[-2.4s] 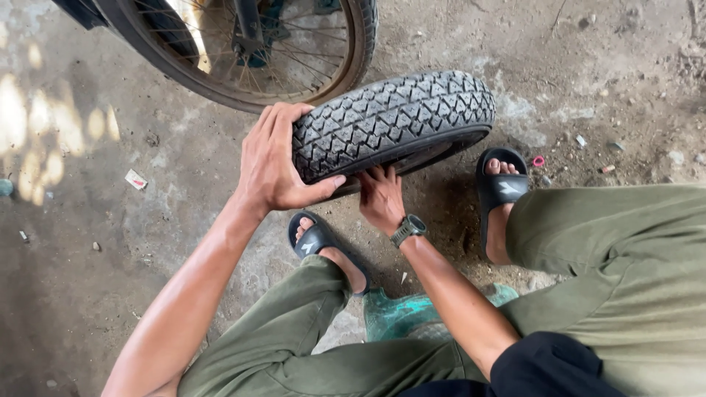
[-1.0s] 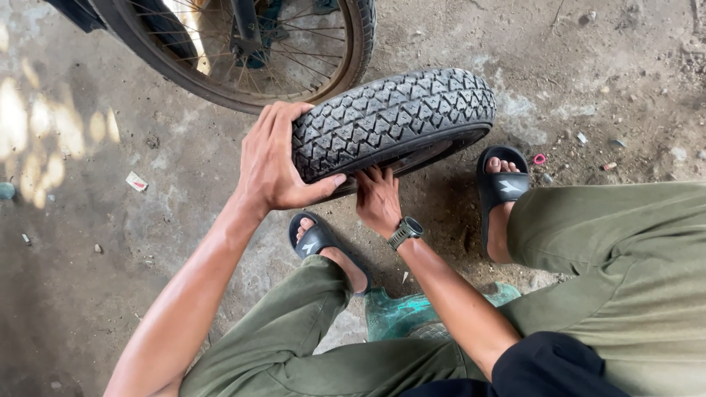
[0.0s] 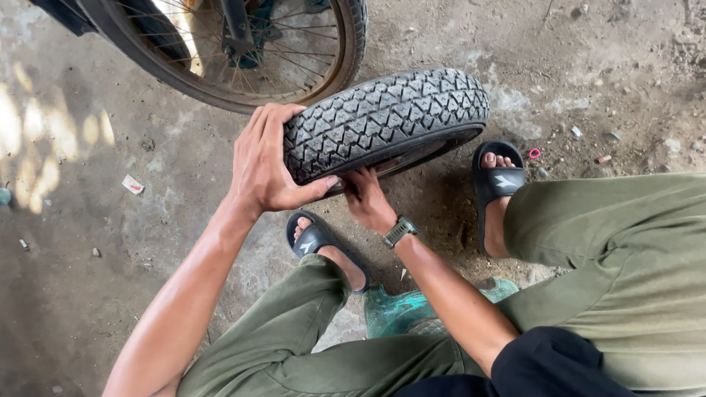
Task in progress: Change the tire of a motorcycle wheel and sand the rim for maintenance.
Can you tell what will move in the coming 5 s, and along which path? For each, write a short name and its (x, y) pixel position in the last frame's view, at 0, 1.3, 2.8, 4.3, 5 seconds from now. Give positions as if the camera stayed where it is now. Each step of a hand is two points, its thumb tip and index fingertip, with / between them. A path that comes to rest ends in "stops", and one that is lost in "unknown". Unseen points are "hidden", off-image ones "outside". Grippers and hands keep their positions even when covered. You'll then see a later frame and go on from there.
small wheel with black treaded tire and silver rim: (383, 130) (381, 130) (349, 188) (350, 195) (357, 189)
reddish-brown piece of sandpaper: (352, 190) (412, 170) (474, 171) (461, 88) (493, 64)
left hand: (334, 181)/(302, 111) (334, 179)/(301, 109) (286, 248)/(270, 191) (310, 245)/(314, 237) (315, 261)/(315, 213)
right hand: (347, 185)/(339, 177) (427, 146)/(421, 156) (487, 150)/(490, 159) (451, 87)/(460, 98) (498, 58)/(506, 46)

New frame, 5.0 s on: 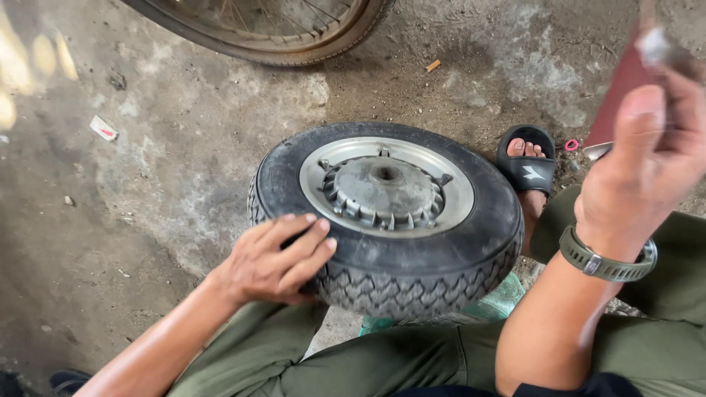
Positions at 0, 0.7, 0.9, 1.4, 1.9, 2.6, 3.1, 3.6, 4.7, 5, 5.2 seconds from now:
small wheel with black treaded tire and silver rim: (385, 215) (444, 136) (428, 115) (428, 123) (428, 139) (436, 143) (444, 140) (445, 150) (414, 157) (413, 156) (403, 152)
reddish-brown piece of sandpaper: (627, 94) outside (570, 192) (403, 169) (375, 173) (402, 171) (412, 172) (401, 178) (351, 205) (357, 200) (361, 190)
left hand: (327, 303)/(330, 245) (359, 204)/(329, 94) (363, 146)/(314, 43) (391, 149)/(338, 49) (407, 171)/(350, 71) (437, 178)/(376, 82) (453, 183)/(394, 82) (465, 196)/(401, 95) (437, 190)/(404, 88) (430, 183)/(426, 77) (419, 178)/(411, 70)
right hand: (649, 95)/(650, 65) outside (548, 181)/(579, 153) (399, 170)/(393, 145) (367, 174)/(365, 150) (402, 174)/(399, 153) (412, 174)/(408, 149) (395, 179)/(400, 157) (347, 199)/(341, 188) (356, 195)/(343, 187) (362, 189)/(357, 172)

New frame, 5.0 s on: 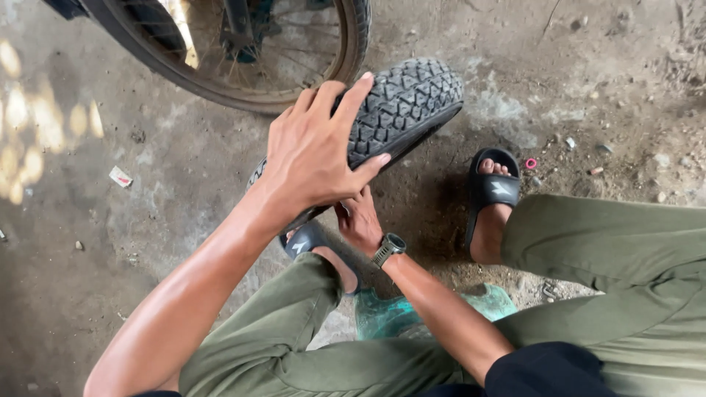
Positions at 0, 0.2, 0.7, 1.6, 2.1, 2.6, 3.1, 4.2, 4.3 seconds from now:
small wheel with black treaded tire and silver rim: (366, 136) (359, 134) stops
reddish-brown piece of sandpaper: (343, 208) (348, 203) (355, 198) (342, 204) (360, 196) hidden hidden hidden hidden
right hand: (342, 204)/(330, 197) (349, 202)/(343, 187) (354, 195)/(349, 184) (344, 200)/(339, 198) (371, 195)/(366, 195) (368, 189)/(364, 190) (363, 191)/(358, 202) (365, 189)/(369, 202) (377, 183)/(380, 166)

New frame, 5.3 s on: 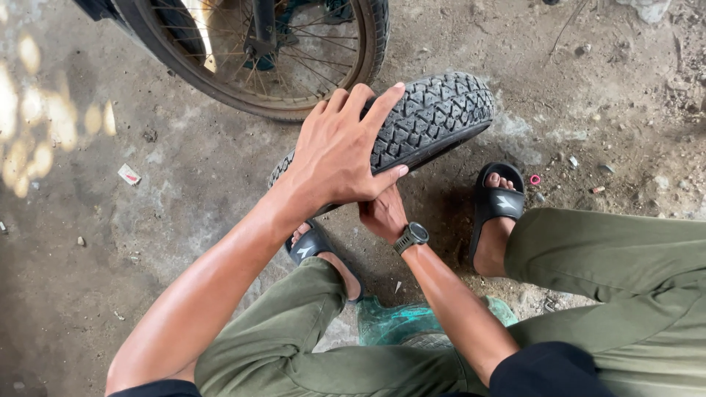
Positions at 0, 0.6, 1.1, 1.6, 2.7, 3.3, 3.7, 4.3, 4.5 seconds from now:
reddish-brown piece of sandpaper: hidden hidden hidden hidden (406, 184) (406, 187) (392, 195) (399, 186) (394, 190)
right hand: (369, 196)/(370, 202) (371, 188)/(369, 200) (368, 195)/(366, 199) (376, 198)/(372, 196) (379, 193)/(374, 190) (377, 194)/(375, 192) (364, 193)/(362, 193) (371, 180)/(368, 193) (364, 183)/(363, 193)

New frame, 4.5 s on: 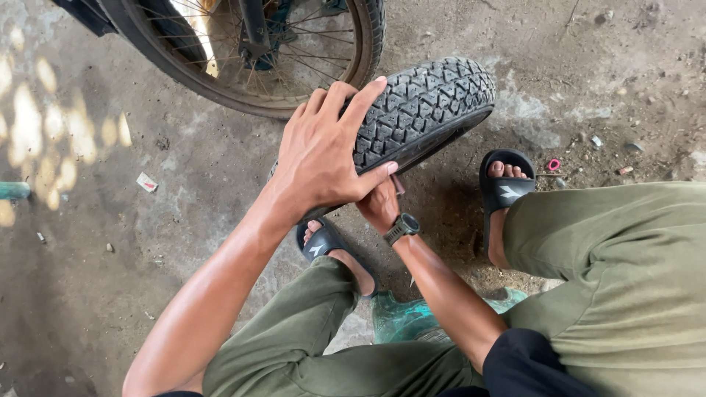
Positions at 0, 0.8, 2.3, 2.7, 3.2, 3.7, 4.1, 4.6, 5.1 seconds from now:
reddish-brown piece of sandpaper: (398, 185) (392, 191) (350, 203) (353, 202) hidden hidden hidden hidden hidden
left hand: (390, 169)/(381, 81) (391, 172)/(382, 84) (352, 185)/(340, 103) (345, 183)/(331, 102) (346, 186)/(334, 105) (343, 185)/(330, 105) (344, 185)/(335, 104) (349, 187)/(337, 105) (352, 188)/(343, 106)
right hand: (367, 180)/(367, 191) (358, 192)/(359, 197) (337, 202)/(340, 176) (344, 208)/(343, 179) (347, 197)/(340, 187) (355, 195)/(348, 183) (337, 201)/(331, 186) (317, 213)/(339, 196) (358, 200)/(349, 187)

